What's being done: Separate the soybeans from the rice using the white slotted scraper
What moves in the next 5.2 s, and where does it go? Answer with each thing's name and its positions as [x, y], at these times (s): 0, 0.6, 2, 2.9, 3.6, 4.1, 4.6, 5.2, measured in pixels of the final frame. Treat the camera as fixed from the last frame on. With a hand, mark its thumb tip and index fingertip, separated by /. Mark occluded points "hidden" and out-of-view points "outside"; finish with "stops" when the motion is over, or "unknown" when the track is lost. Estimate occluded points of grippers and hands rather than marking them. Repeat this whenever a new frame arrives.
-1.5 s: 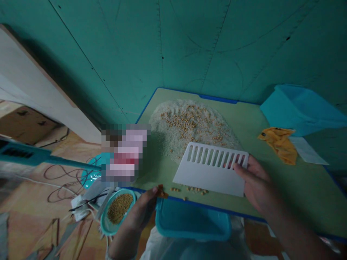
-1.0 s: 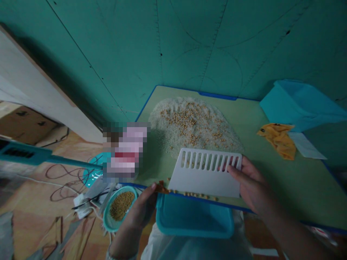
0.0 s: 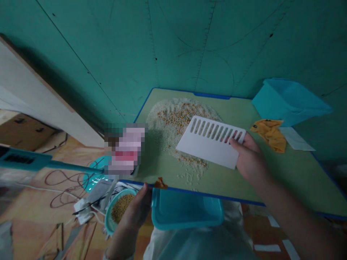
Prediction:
white slotted scraper: [212, 142] [202, 154] [202, 157] [199, 166] [200, 173] [211, 163] [214, 156] [215, 167]
shallow teal plastic tub: [188, 209] [187, 211] [190, 211] [190, 212] [194, 213] stops
left hand: [149, 181]/[159, 179] [150, 183]/[159, 182] [154, 182]/[163, 180] [154, 182]/[162, 183] [159, 183]/[163, 184] [157, 183]/[164, 183] stops
right hand: [228, 139]/[231, 133] [218, 147]/[219, 140] [218, 151]/[219, 145] [217, 158]/[216, 153] [220, 163]/[217, 156] [229, 157]/[229, 152] [231, 151]/[232, 146] [234, 160]/[234, 155]

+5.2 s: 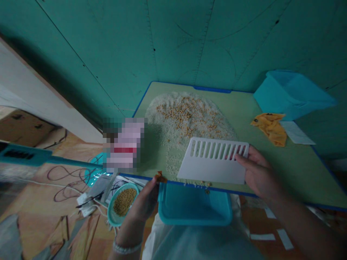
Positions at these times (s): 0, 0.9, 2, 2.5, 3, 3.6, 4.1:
white slotted scraper: [215, 160] [216, 172] [227, 114] [204, 88] [191, 100] [194, 112] [197, 119]
pile of soybeans and rice: [185, 118] [185, 118] [185, 118] [185, 118] [184, 119] [187, 126] [187, 132]
right hand: [234, 153]/[234, 149] [240, 167]/[240, 159] [241, 115]/[248, 111] [215, 84]/[217, 80] [200, 88]/[197, 88] [203, 102]/[203, 97] [208, 109]/[208, 105]

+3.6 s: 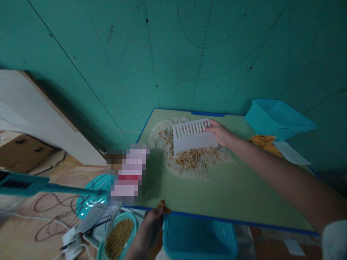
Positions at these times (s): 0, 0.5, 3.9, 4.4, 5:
white slotted scraper: [195, 137] [198, 144] [242, 173] [211, 164] [210, 179]
pile of soybeans and rice: [190, 155] [190, 162] [188, 151] stops
right hand: [202, 128]/[202, 125] [207, 136]/[207, 132] [254, 173]/[254, 162] [227, 160]/[225, 154] [227, 171]/[223, 165]

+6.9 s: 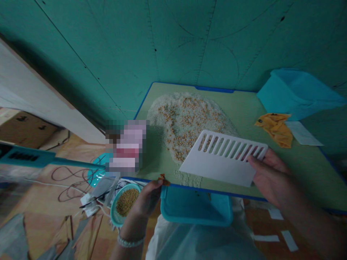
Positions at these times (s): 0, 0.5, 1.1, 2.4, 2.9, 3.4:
white slotted scraper: [224, 157] [223, 147] [218, 143] [213, 163] [213, 168] [209, 161]
right hand: [246, 157]/[245, 149] [240, 145]/[244, 139] [236, 140]/[238, 134] [234, 158]/[230, 150] [234, 161]/[230, 156] [230, 159]/[228, 152]

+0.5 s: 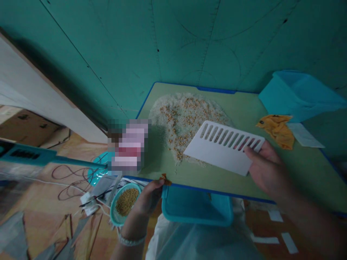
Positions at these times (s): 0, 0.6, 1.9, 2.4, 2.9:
white slotted scraper: [225, 147] [220, 143] [215, 163] [214, 168] [211, 161]
right hand: [242, 145]/[246, 140] [238, 140]/[239, 134] [236, 158]/[232, 150] [235, 161]/[231, 156] [231, 160]/[229, 152]

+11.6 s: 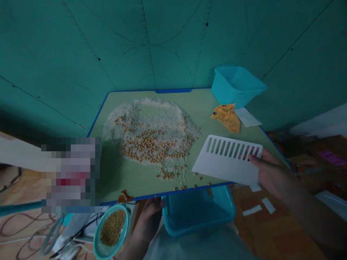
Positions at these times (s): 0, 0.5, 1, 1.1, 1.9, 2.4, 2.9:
white slotted scraper: [229, 160] [227, 171] [210, 169] [208, 170] [187, 159] [183, 170] [182, 158]
shallow teal plastic tub: [198, 210] [195, 212] [187, 213] [185, 213] [172, 215] [174, 214] [170, 216]
left hand: [164, 203]/[168, 192] [161, 205]/[166, 191] [154, 209]/[159, 200] [153, 209]/[156, 202] [141, 211]/[141, 211] [142, 210]/[140, 212] [138, 212]/[137, 214]
right hand: [247, 153]/[243, 147] [246, 164]/[244, 157] [228, 161]/[227, 155] [226, 163]/[224, 157] [201, 151]/[201, 145] [198, 159]/[197, 154] [198, 152]/[198, 144]

